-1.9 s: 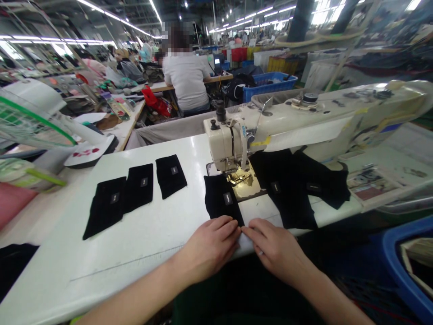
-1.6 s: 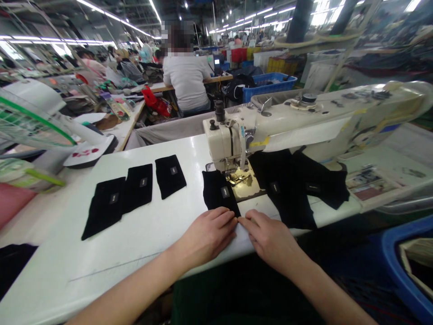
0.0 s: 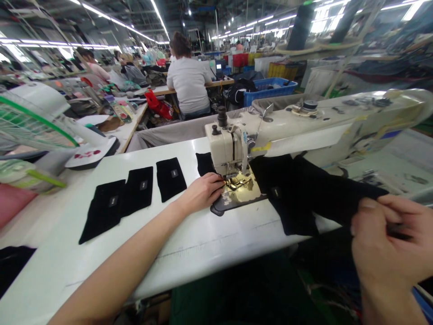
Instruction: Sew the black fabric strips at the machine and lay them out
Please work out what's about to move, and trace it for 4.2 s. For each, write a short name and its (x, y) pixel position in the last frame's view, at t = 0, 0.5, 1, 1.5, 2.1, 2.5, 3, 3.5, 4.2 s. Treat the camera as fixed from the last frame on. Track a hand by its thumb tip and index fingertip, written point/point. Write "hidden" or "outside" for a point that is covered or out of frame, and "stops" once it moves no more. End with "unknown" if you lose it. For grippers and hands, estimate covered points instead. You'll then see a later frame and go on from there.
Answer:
black fabric strip with label: (206, 166) (206, 165) (175, 174) stops
black fabric strip with label: (316, 198) (279, 220) (236, 238) (226, 230) (226, 226) (226, 227) (225, 222) stops
left hand: (225, 189)/(228, 187) (222, 189)/(228, 184) (194, 193)/(194, 192) (221, 202)/(222, 198) (222, 188)/(222, 187) (226, 191)/(226, 189) (225, 189)/(227, 190) (225, 189)/(227, 189) (222, 190)/(226, 187)

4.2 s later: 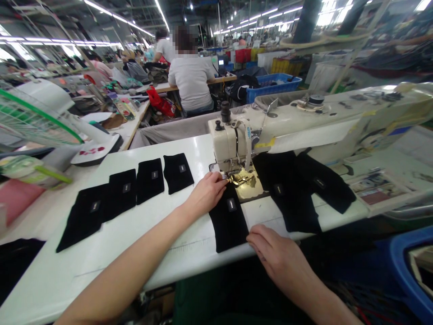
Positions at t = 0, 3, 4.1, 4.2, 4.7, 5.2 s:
black fabric strip with label: (228, 215) (209, 164) (190, 172) stops
black fabric strip with label: hidden hidden (247, 247) (241, 261) (238, 235) (223, 230)
left hand: (224, 187)/(229, 184) (226, 189)/(232, 186) (235, 237)/(246, 227) (241, 242)/(253, 239) (209, 212)/(216, 209) (229, 189)/(230, 190)

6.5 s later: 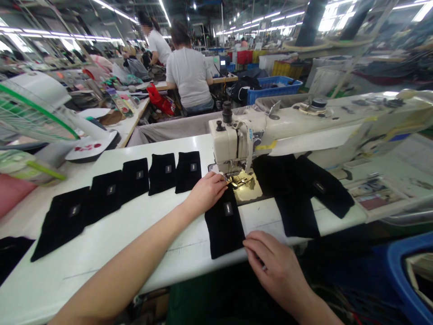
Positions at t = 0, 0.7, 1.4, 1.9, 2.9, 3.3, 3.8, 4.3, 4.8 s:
black fabric strip with label: (224, 219) (224, 217) (222, 204) (220, 192) (211, 170) (207, 166) (205, 163) (187, 173) (192, 174)
black fabric strip with label: hidden hidden hidden hidden (299, 194) (300, 195) (303, 220) (256, 250) (247, 282)
left hand: (227, 187)/(227, 187) (223, 196)/(229, 191) (236, 254)/(244, 242) (234, 234)/(240, 223) (228, 200)/(233, 195) (227, 191)/(230, 187) (223, 191)/(228, 183) (201, 206)/(205, 193) (239, 261)/(253, 264)
right hand: (252, 248)/(243, 246) (257, 251)/(242, 243) (263, 248)/(241, 238) (272, 205)/(262, 196) (319, 174)/(314, 170) (326, 183)/(323, 180) (332, 219)/(331, 211) (291, 251)/(281, 240) (271, 269)/(272, 242)

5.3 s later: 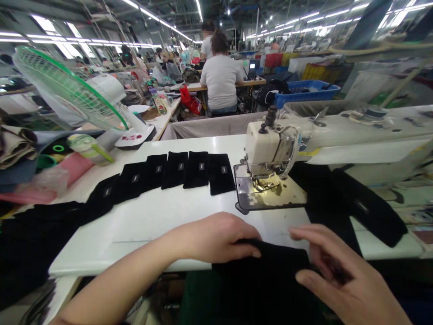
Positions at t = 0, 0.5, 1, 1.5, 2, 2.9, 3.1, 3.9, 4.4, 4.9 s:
black fabric strip with label: (264, 271) (262, 237) (246, 224) (249, 218) (249, 217) (250, 215) (249, 210) (248, 200) (247, 189) (243, 176)
left hand: (258, 257)/(262, 256) (237, 205)/(234, 208) (251, 188)/(252, 186) (252, 187)/(254, 190) (252, 186)/(254, 187) (253, 201)/(257, 199) (262, 253)/(267, 249) (260, 242)/(267, 236) (258, 226)/(264, 221) (254, 210)/(260, 206)
right hand: (297, 258)/(295, 241) (304, 251)/(303, 250) (272, 258)/(266, 255) (279, 250)/(268, 246) (279, 247)/(268, 246) (281, 253)/(265, 244) (291, 263)/(265, 244) (282, 243)/(262, 231) (296, 216)/(280, 208) (316, 188)/(309, 181)

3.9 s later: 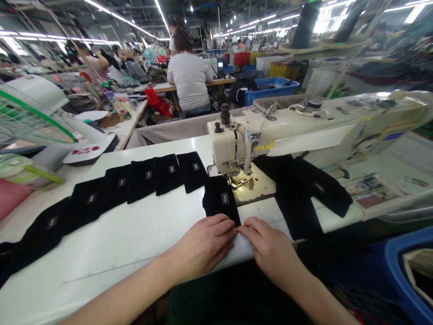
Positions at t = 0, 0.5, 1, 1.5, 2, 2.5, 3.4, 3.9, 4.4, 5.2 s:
black fabric strip with label: (221, 202) (218, 191) (214, 179) (210, 171) (207, 167) (206, 167) (192, 218) (189, 240) (179, 238) (188, 201)
black fabric piece: hidden (284, 185) (284, 186) (293, 189) (291, 189) (282, 192) (281, 210) stops
left hand: (234, 243)/(241, 235) (232, 227)/(238, 220) (227, 211)/(234, 206) (226, 199)/(231, 195) (224, 191)/(228, 188) (223, 192)/(227, 188) (196, 259)/(207, 242) (175, 291)/(194, 275) (144, 291)/(167, 275) unknown
right hand: (257, 238)/(238, 230) (265, 210)/(251, 204) (281, 179)/(275, 174) (309, 170)/(311, 163) (308, 172)/(302, 168) (273, 194)/(275, 184) (219, 216)/(218, 218) (197, 199)/(198, 196) (197, 198)/(200, 197) (199, 180)/(203, 179)

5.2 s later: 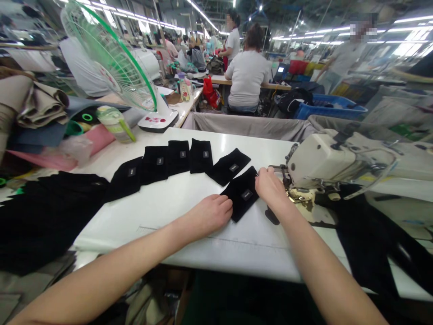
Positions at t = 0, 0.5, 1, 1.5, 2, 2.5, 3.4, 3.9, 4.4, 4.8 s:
black fabric strip with label: (125, 179) (125, 179) (125, 179) (125, 179) (125, 179) (125, 179) (125, 179) (116, 179) (159, 167) (166, 162)
black fabric strip with label: (241, 193) (229, 169) (221, 148) (201, 157) (210, 171) (180, 161) (162, 164) (161, 169) hidden hidden
right hand: (259, 178)/(260, 177) (242, 154)/(248, 153) (230, 132)/(230, 130) (193, 147)/(196, 144) (207, 152)/(209, 153) (182, 149)/(186, 148) (169, 152)/(174, 150) (167, 148)/(171, 145) (155, 142)/(159, 151) (164, 136)/(169, 139)

